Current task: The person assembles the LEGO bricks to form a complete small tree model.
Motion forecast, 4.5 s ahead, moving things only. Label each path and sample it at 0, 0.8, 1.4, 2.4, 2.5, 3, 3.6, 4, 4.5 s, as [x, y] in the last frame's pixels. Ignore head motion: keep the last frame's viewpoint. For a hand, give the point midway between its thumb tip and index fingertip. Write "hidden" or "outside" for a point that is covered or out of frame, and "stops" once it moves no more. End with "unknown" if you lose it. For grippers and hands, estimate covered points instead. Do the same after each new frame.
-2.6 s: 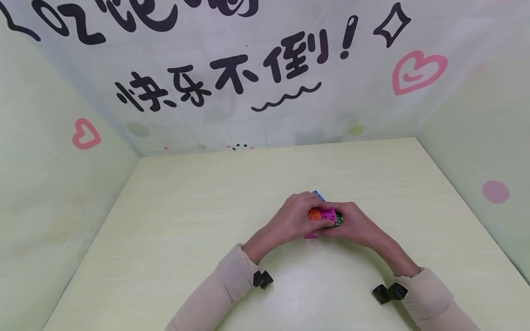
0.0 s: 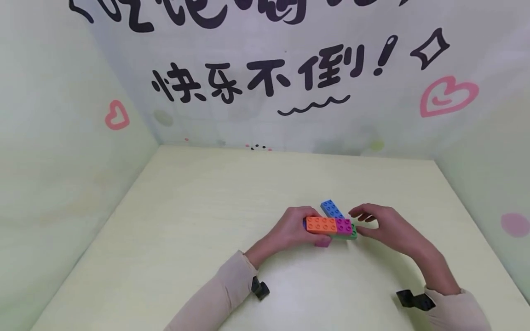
long blue LEGO brick: [332, 210] [339, 205] [334, 213] [333, 220] stops
right hand: [354, 225] [349, 211] [347, 220] [340, 225] [337, 225] [330, 225] [336, 225] [343, 225] [343, 226]

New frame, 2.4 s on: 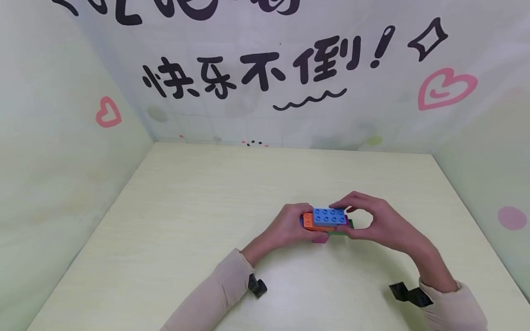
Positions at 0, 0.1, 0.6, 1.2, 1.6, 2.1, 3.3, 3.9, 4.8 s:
small black LEGO brick: hidden hidden hidden hidden hidden hidden [303, 211] [301, 210] [328, 202]
left hand: [323, 230] [323, 230] [322, 231] [323, 230] [324, 230] [324, 230] [303, 201] [301, 212] [329, 206]
right hand: [338, 222] [334, 222] [327, 222] [333, 222] [340, 222] [340, 223] [332, 230] stops

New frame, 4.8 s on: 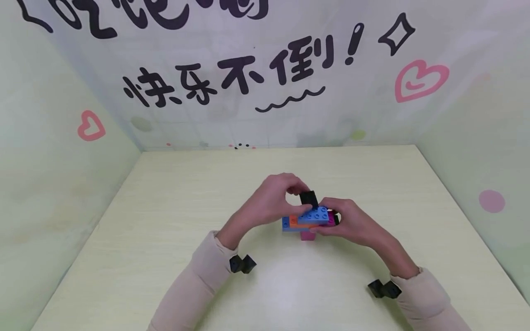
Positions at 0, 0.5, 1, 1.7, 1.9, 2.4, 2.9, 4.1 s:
multicolored LEGO tree assembly: [309, 226] [309, 228] [309, 228] [309, 227] [309, 227] [309, 227] [309, 227] [304, 206]
small magenta LEGO brick: [331, 220] [331, 220] [331, 221] [331, 220] [331, 220] [330, 221] [331, 220] [315, 196]
long blue LEGO brick: [314, 215] [313, 218] [313, 218] [313, 217] [313, 217] [313, 217] [313, 216] [301, 190]
small black LEGO brick: [309, 199] [312, 209] [312, 209] [313, 209] [313, 209] [313, 211] [313, 210] [299, 184]
left hand: [310, 203] [316, 215] [316, 217] [314, 212] [313, 212] [314, 213] [305, 213] [284, 205]
right hand: [316, 226] [318, 227] [317, 227] [318, 227] [318, 227] [317, 227] [318, 227] [325, 202]

